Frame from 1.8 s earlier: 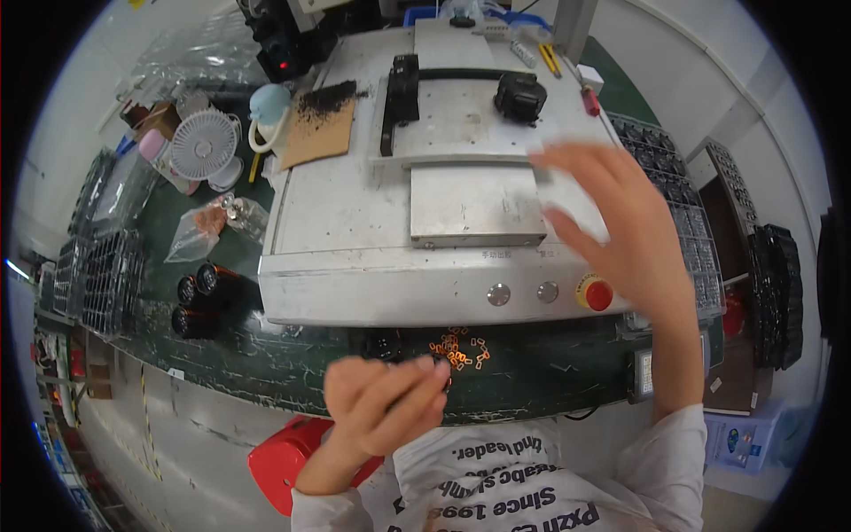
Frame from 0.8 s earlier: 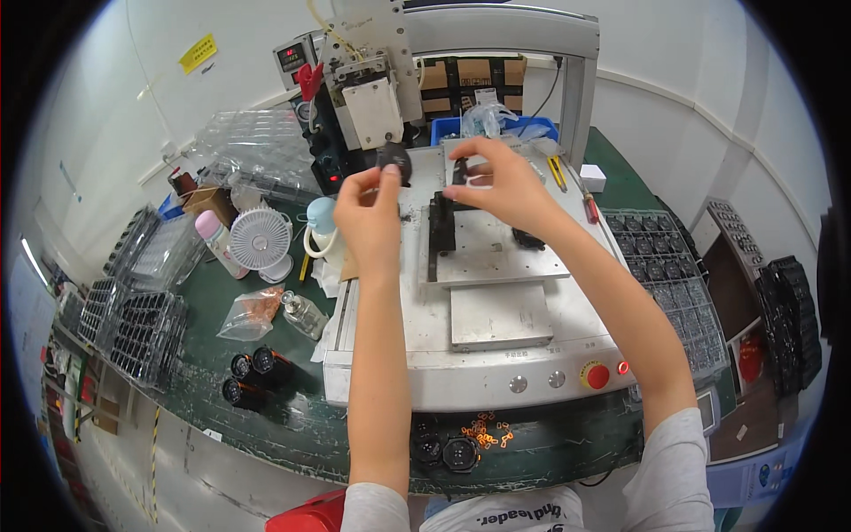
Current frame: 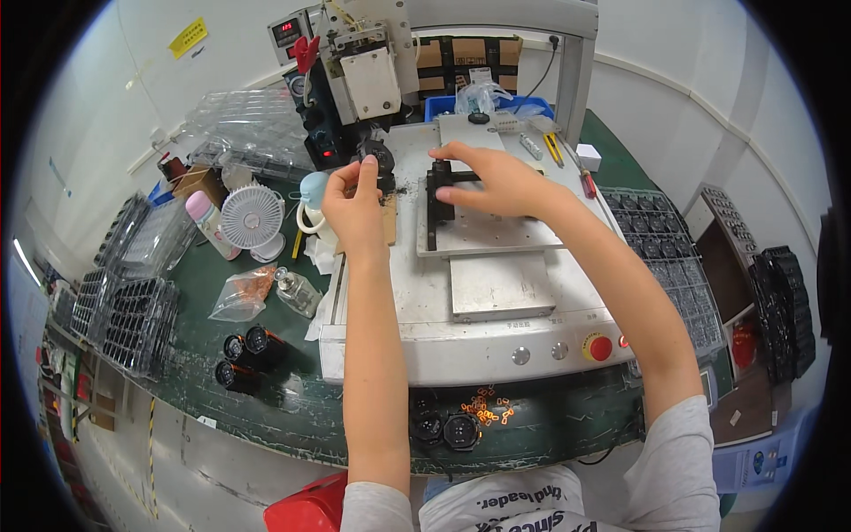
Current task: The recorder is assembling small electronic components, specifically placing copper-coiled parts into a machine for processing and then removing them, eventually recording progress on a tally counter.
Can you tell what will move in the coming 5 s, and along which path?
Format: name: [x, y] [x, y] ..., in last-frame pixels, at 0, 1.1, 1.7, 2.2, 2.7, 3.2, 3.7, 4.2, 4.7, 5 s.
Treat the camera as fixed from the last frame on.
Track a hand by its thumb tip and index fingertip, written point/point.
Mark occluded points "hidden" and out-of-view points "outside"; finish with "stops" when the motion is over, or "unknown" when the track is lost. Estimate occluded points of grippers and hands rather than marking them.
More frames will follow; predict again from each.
black round watch case: [376, 160] [369, 163] [379, 439] [512, 480] [491, 462] [484, 436] [481, 436] [496, 449] [496, 459] [459, 433]
small orange rectangular ring: hidden hidden hidden [509, 414] [519, 430] [502, 449] [500, 448] [499, 448] [474, 452] [460, 454]
left hand: [370, 156]/[368, 166] [361, 158]/[358, 166] [348, 453]/[353, 424] [505, 491]/[506, 480] [494, 474]/[485, 459] [491, 459]/[482, 440] [485, 455]/[482, 442] [488, 459]/[486, 444] [491, 472]/[491, 448] [463, 460]/[455, 445]
right hand: [443, 195]/[441, 160] [632, 305]/[618, 270] [635, 372]/[630, 349] [521, 418]/[516, 408] [524, 432]/[524, 423] [505, 457]/[506, 442] [502, 455]/[505, 442] [503, 450]/[507, 424] [504, 465]/[510, 435] [521, 458]/[519, 419]

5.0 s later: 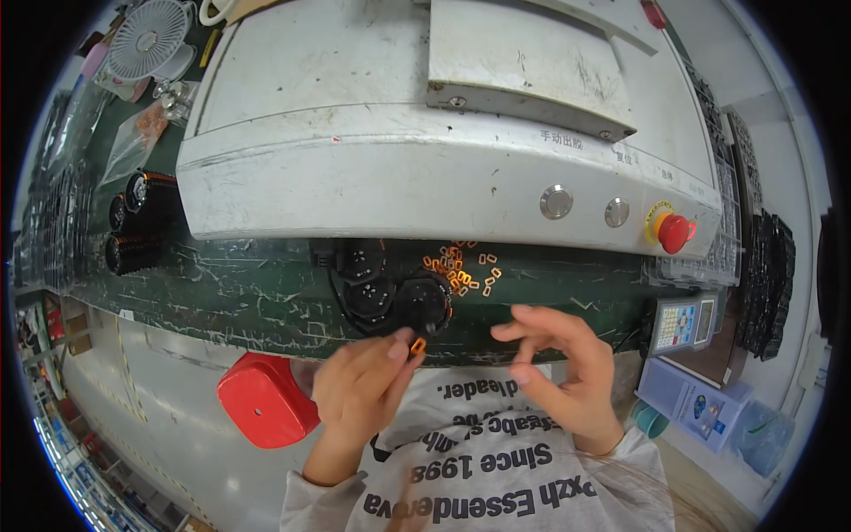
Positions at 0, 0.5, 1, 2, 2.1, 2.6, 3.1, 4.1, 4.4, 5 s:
black round watch case: [418, 311] [411, 296] [418, 291] stops
black round watch case: outside outside outside [265, 189] [319, 240] [381, 343] [410, 364] [482, 338] [470, 329] [467, 331]
small orange rectangular ring: hidden hidden hidden hidden hidden hidden hidden [511, 365] [507, 358] [495, 358]
left hand: [422, 352]/[411, 337] [432, 330]/[431, 312] outside [265, 226]/[243, 212] [308, 269]/[291, 253] [370, 362]/[352, 347] [400, 386]/[385, 373] [468, 362]/[464, 343] [473, 359]/[470, 335] [470, 363]/[473, 342]
right hand: [511, 369]/[518, 309] [650, 207]/[665, 145] outside outside outside [685, 277]/[683, 245] [629, 303]/[635, 287] [514, 367]/[522, 349] [507, 367]/[514, 346] [494, 366]/[502, 345]

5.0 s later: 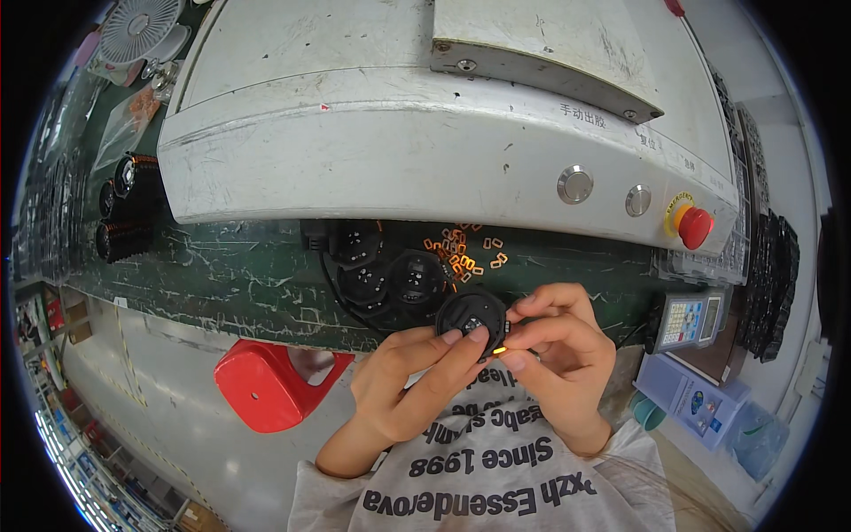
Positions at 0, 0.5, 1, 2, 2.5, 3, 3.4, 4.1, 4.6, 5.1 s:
black round watch case: [471, 321] [474, 326] [481, 338] [426, 299] stops
black round watch case: hidden hidden hidden hidden hidden hidden hidden [249, 308] [380, 350] [390, 356]
small orange rectangular ring: [500, 351] [505, 351] [517, 364] [418, 322] hidden hidden hidden hidden hidden hidden
left hand: [472, 354]/[476, 334] [477, 358]/[485, 340] [483, 364]/[496, 354] [428, 339]/[425, 325] [442, 310]/[443, 285] outside unknown
right hand: [498, 360]/[507, 338] [502, 360]/[515, 344] [508, 370]/[508, 300] [541, 350]/[533, 315] [710, 183]/[712, 138] outside unknown

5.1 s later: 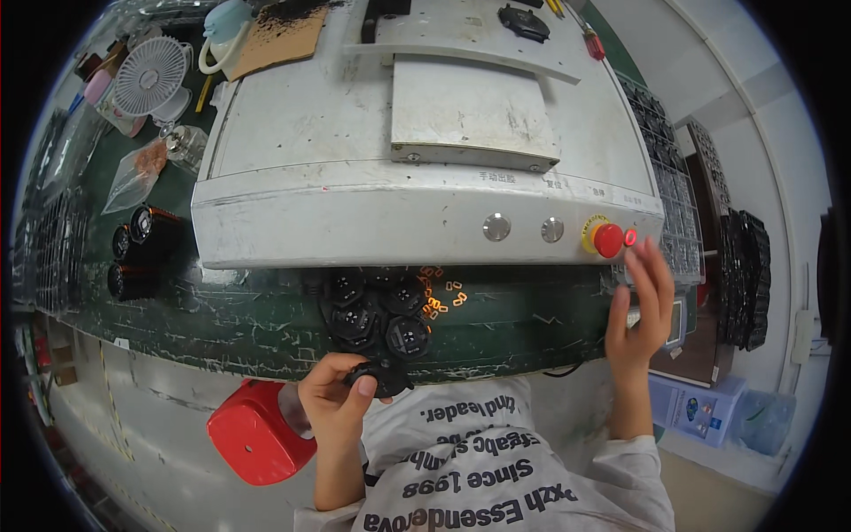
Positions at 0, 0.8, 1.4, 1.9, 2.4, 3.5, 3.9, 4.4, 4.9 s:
black round watch case: [379, 378] [388, 365] [425, 353] [429, 353] [426, 362] [426, 371] [402, 331] stops
black round watch case: [524, 23] [524, 23] [524, 23] [524, 23] [524, 23] [524, 23] [524, 23] [524, 23] outside
small orange rectangular ring: hidden [440, 312] [441, 364] [445, 366] [455, 381] hidden hidden hidden hidden
left hand: [365, 374]/[363, 363] [383, 370]/[375, 354] [423, 374]/[415, 350] [425, 371]/[421, 352] [432, 377]/[427, 367] [425, 377]/[413, 355] [403, 343]/[402, 330] [407, 320]/[414, 300] outside
right hand: [616, 288]/[621, 263] [448, 311]/[455, 300] [448, 368]/[447, 350] [452, 371]/[448, 352] [456, 386]/[466, 369] [445, 381]/[447, 354] [533, 358]/[549, 292] [551, 42]/outside [542, 26]/outside

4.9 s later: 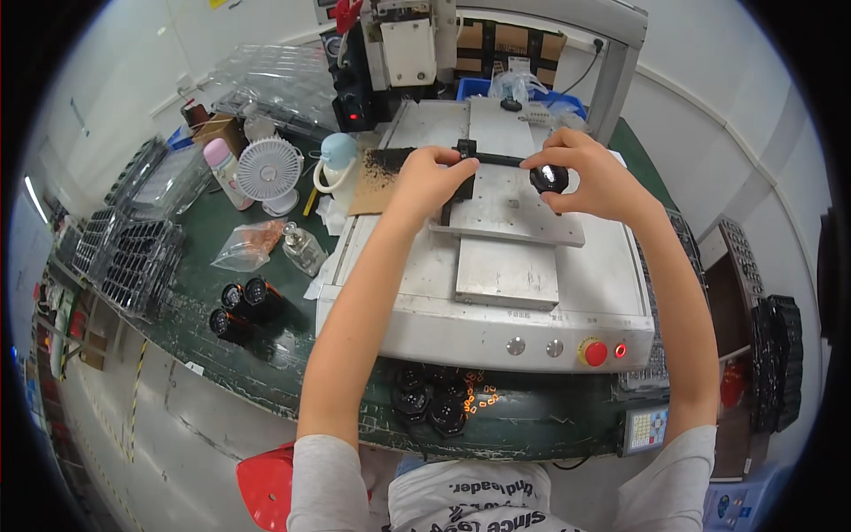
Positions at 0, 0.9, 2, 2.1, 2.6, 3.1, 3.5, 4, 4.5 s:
black round watch case: [467, 152] [349, 246] [370, 371] [368, 371] [388, 411] [434, 417] [444, 434] [453, 427] [464, 417]
black round watch case: [549, 177] [467, 152] [463, 146] [460, 147] [464, 159] stops
small orange rectangular ring: hidden hidden hidden hidden hidden hidden [476, 411] [483, 421] [493, 438]
left hand: [473, 164]/[456, 161] [327, 257]/[330, 252] [351, 380]/[351, 378] [349, 381]/[349, 380] [368, 416]/[372, 413] [406, 419]/[411, 418] [426, 446]/[423, 440] [453, 452]/[439, 438] [467, 448]/[465, 430]
right hand: [553, 197]/[531, 168] [470, 165]/[464, 138] [450, 141]/[448, 127] [450, 142]/[446, 129] [619, 294]/[596, 252] [631, 375]/[630, 353] [487, 422]/[487, 409] [487, 425]/[489, 415] [492, 444]/[498, 433]

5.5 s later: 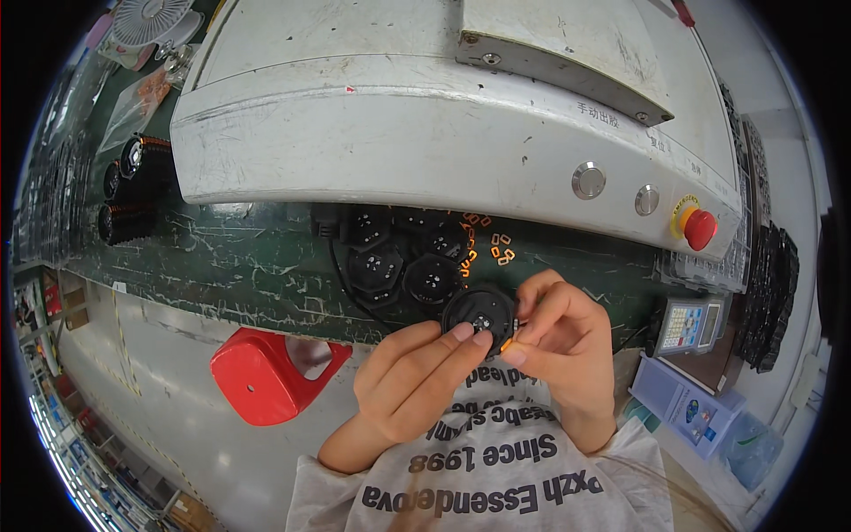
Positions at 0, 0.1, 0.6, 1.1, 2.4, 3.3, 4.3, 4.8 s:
black round watch case: [479, 319] [480, 323] [493, 342] [498, 342] [399, 265] stops
small orange rectangular ring: [507, 346] [507, 352] [522, 375] [523, 376] hidden hidden hidden hidden
small orange rectangular ring: hidden hidden hidden hidden [497, 252] [486, 255] [496, 320] [482, 338]
left hand: [458, 342]/[475, 334] [462, 345]/[476, 339] [476, 369]/[493, 355] [478, 368]/[497, 356] [378, 77]/[369, 27] unknown
right hand: [505, 356]/[518, 329] [508, 361]/[521, 316] [520, 385]/[491, 288] [516, 382]/[501, 291] [516, 267]/[512, 247] [502, 265]/[500, 249] [499, 324]/[504, 308] [489, 345]/[488, 322]

